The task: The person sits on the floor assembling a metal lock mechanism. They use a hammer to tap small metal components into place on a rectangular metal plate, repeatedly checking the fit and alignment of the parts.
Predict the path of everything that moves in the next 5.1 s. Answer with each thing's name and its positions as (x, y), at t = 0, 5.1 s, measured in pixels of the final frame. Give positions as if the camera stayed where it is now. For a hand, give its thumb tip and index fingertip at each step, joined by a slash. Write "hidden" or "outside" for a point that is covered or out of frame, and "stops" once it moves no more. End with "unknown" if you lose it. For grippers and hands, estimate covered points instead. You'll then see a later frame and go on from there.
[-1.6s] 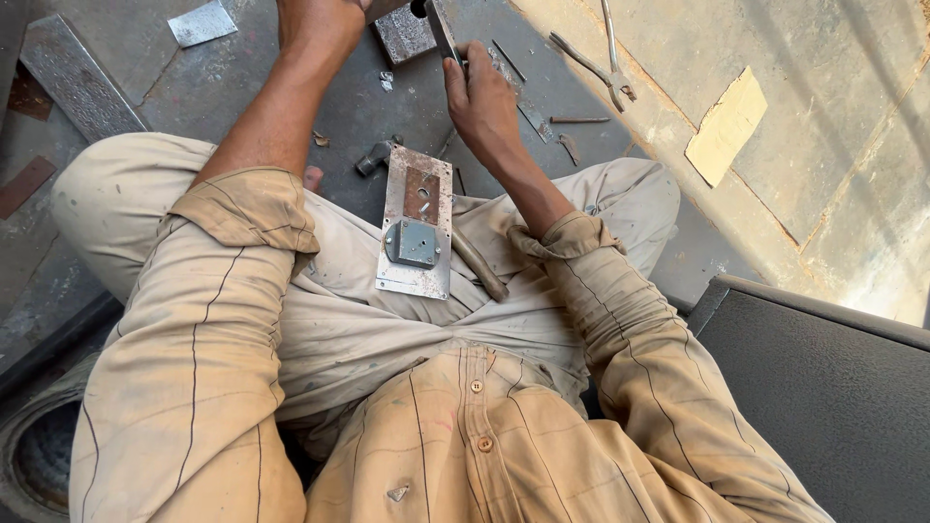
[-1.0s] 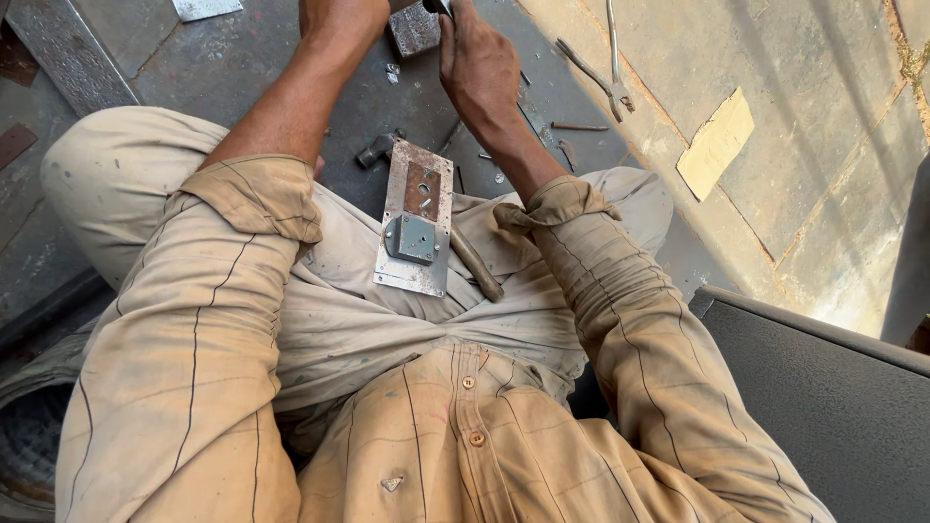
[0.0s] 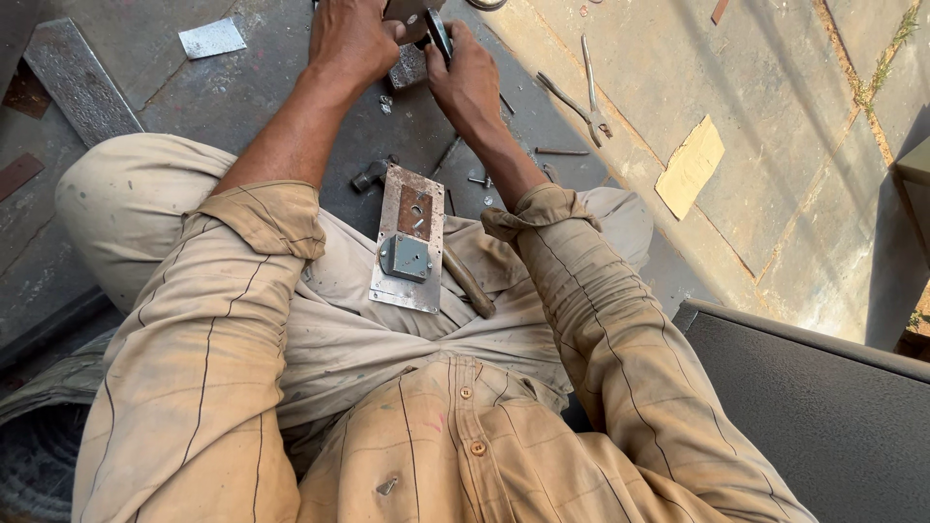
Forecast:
wooden-handled ball-peen hammer: (450, 264) (393, 182)
flat steel chisel: (437, 35) (357, 229)
right hand: (425, 34)/(436, 16) (378, 235)/(393, 238)

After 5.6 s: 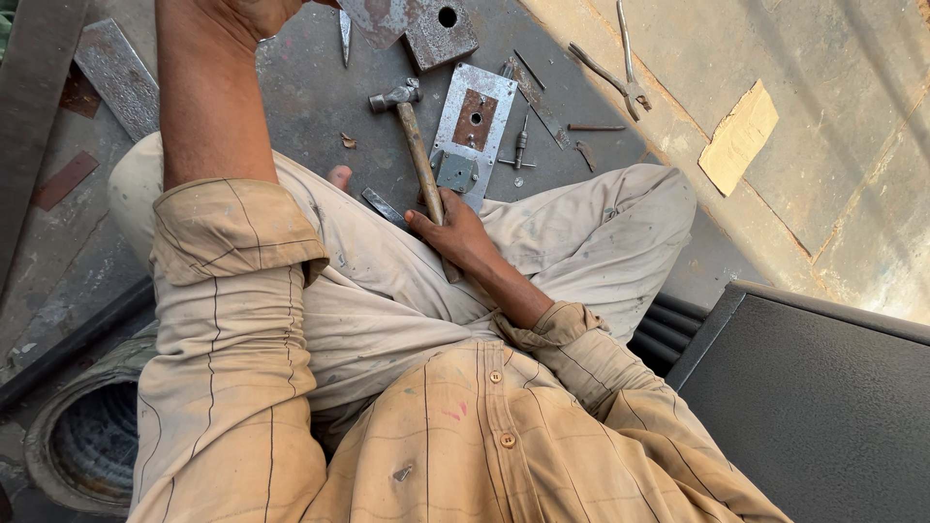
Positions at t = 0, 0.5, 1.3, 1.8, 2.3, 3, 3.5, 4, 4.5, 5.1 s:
wooden-handled ball-peen hammer: (420, 160) (455, 155) stops
square metal plate with three cut-outs: hidden (389, 0) (494, 71) (492, 71) (382, 27) outside (433, 13) (443, 3) (449, 11) (457, 13)
flat steel chisel: (384, 208) (384, 208) (384, 208) (384, 208) (384, 208) (376, 200) (398, 138) (439, 28) (439, 27) (442, 48)
right hand: (407, 213)/(425, 200) (427, 185)/(466, 142) (536, 87)/(510, 83) (533, 91)/(508, 79) (436, 70)/(426, 52) (393, 198)/(385, 194) (414, 151)/(404, 134) (439, 49)/(449, 27) (432, 37)/(444, 24) (427, 57)/(445, 14)

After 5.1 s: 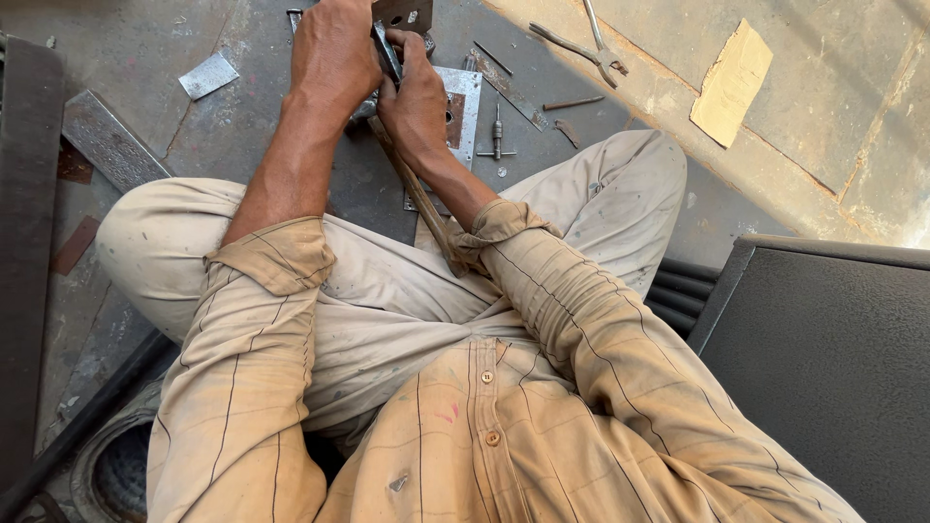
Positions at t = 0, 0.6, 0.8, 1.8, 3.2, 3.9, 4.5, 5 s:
wooden-handled ball-peen hammer: (411, 186) (409, 179) (449, 191) (536, 102) (388, 218) (456, 102) (423, 71) (594, 126)
square metal plate with three cut-outs: (403, 16) (408, 30) (407, 28) (409, 25) (339, 4) (372, 16) (368, 12) outside
flat steel chisel: (388, 54) (398, 66) (396, 63) (394, 61) (379, 167) stops
left hand: (364, 34)/(367, 10) (376, 48)/(376, 19) (374, 41)/(374, 16) (376, 40)/(379, 20) (316, 9)/(302, 0) (345, 22)/(333, 24) (344, 24)/(330, 23) outside
right hand: (379, 65)/(387, 20) (411, 216)/(422, 182) (451, 227)/(462, 205) (502, 162)/(544, 118) (387, 207)/(406, 181) (461, 142)/(472, 94) (415, 83)/(423, 42) (441, 156)/(424, 100)

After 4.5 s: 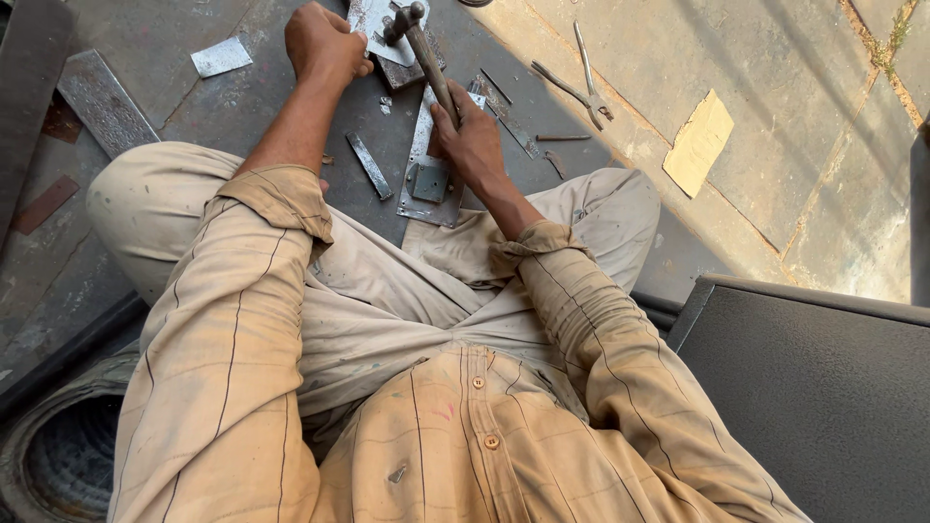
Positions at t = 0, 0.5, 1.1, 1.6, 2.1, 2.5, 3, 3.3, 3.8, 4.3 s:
wooden-handled ball-peen hammer: (436, 81) (589, 149) stops
long rectangular plate with lock box: (430, 157) (430, 157) (430, 157) (439, 157) (452, 180) (443, 269) (409, 300) (407, 332) (407, 346) (406, 351)
square metal plate with three cut-outs: (387, 23) (401, 10) outside (534, 130) (497, 141) (473, 228) (425, 259) (412, 287) (404, 298) (400, 300)
left hand: (362, 30)/(348, 27) outside outside (459, 143)/(415, 117) (457, 125)/(466, 127) (399, 204)/(462, 201) (377, 243)/(377, 209) (359, 275)/(391, 269) (402, 323)/(379, 280) (377, 322)/(365, 278)
right hand: (424, 92)/(437, 57) (450, 156)/(439, 104) (472, 161)/(474, 114) (547, 125)/(565, 107) (526, 140)/(532, 113) (498, 220)/(504, 179) (461, 318)/(470, 208) (447, 340)/(454, 236) (437, 341)/(445, 249) (432, 345)/(443, 253)

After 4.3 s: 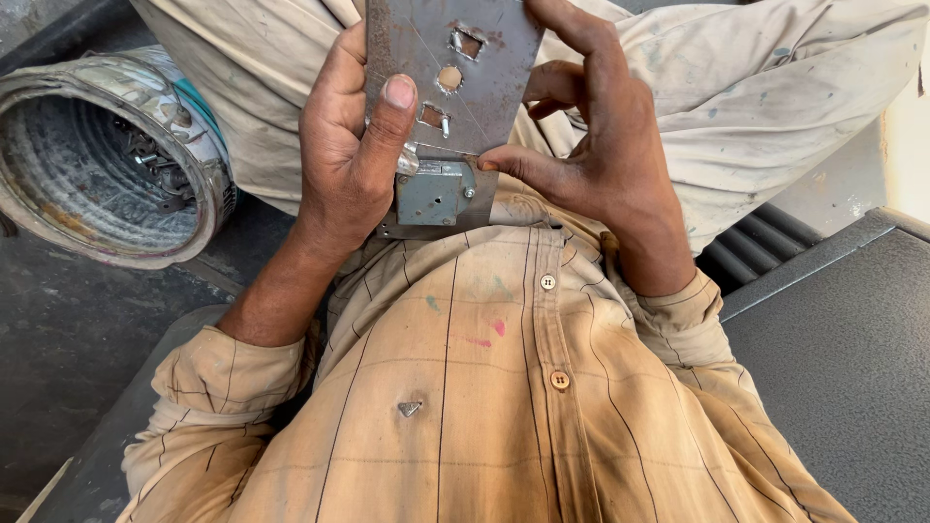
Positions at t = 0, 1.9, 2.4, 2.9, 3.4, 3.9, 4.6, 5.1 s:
long rectangular plate with lock box: (440, 166) (431, 130) (442, 141) (427, 147) (418, 143) (413, 152) (393, 164) (391, 157)
square metal plate with three cut-outs: (450, 77) (432, 40) (432, 42) (423, 44) (420, 50) (407, 55) (393, 61) (397, 57)
small shiny bracket with square hole: hidden hidden (440, 60) (434, 59) (419, 54) (410, 59) (397, 67) (400, 65)
left hand: (405, 98)/(406, 20) (387, 55)/outside (412, 69)/outside (426, 84)/(401, 21) (394, 66)/(377, 17) (426, 72)/(374, 26) (408, 75)/(354, 25) (415, 81)/outside

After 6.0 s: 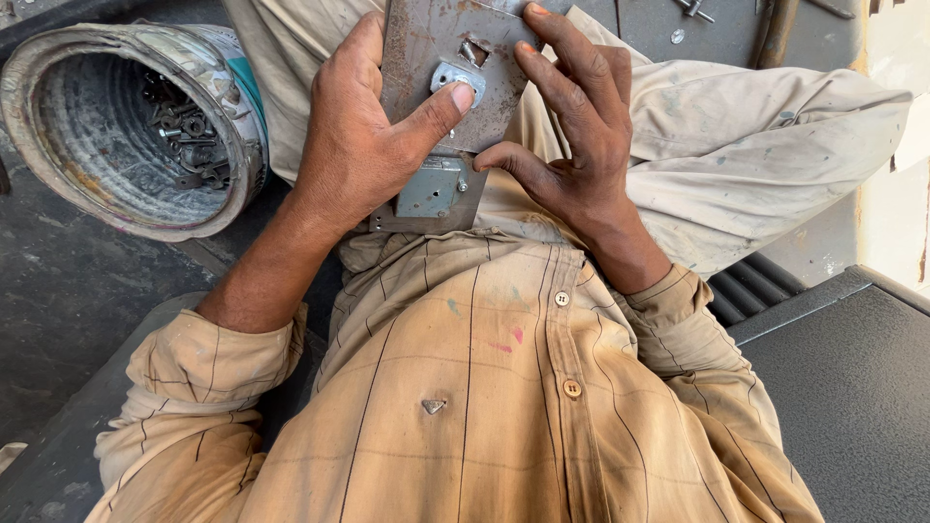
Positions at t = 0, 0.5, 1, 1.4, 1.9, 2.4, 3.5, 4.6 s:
long rectangular plate with lock box: (437, 163) (435, 168) (443, 166) (457, 167) (446, 167) (425, 166) (417, 133) (414, 140)
square metal plate with three cut-outs: (458, 78) (457, 84) (453, 85) (463, 89) (452, 92) (431, 92) (424, 67) (420, 75)
small shiny bracket with square hole: (458, 84) (457, 89) (456, 90) (465, 91) (458, 94) (435, 97) (426, 70) (426, 74)
left hand: (471, 93)/(436, 27) (470, 95)/(438, 44) (470, 96)/(442, 30) (472, 104)/(448, 37) (459, 117)/(435, 45) (408, 184)/(376, 9) (385, 150)/outside (382, 157)/(365, 2)
right hand: (474, 172)/(520, 48) (470, 177)/(518, 54) (475, 171)/(503, 70) (496, 183)/(513, 95) (484, 185)/(495, 102) (474, 177)/(461, 105) (463, 205)/(466, 103) (449, 199)/(443, 135)

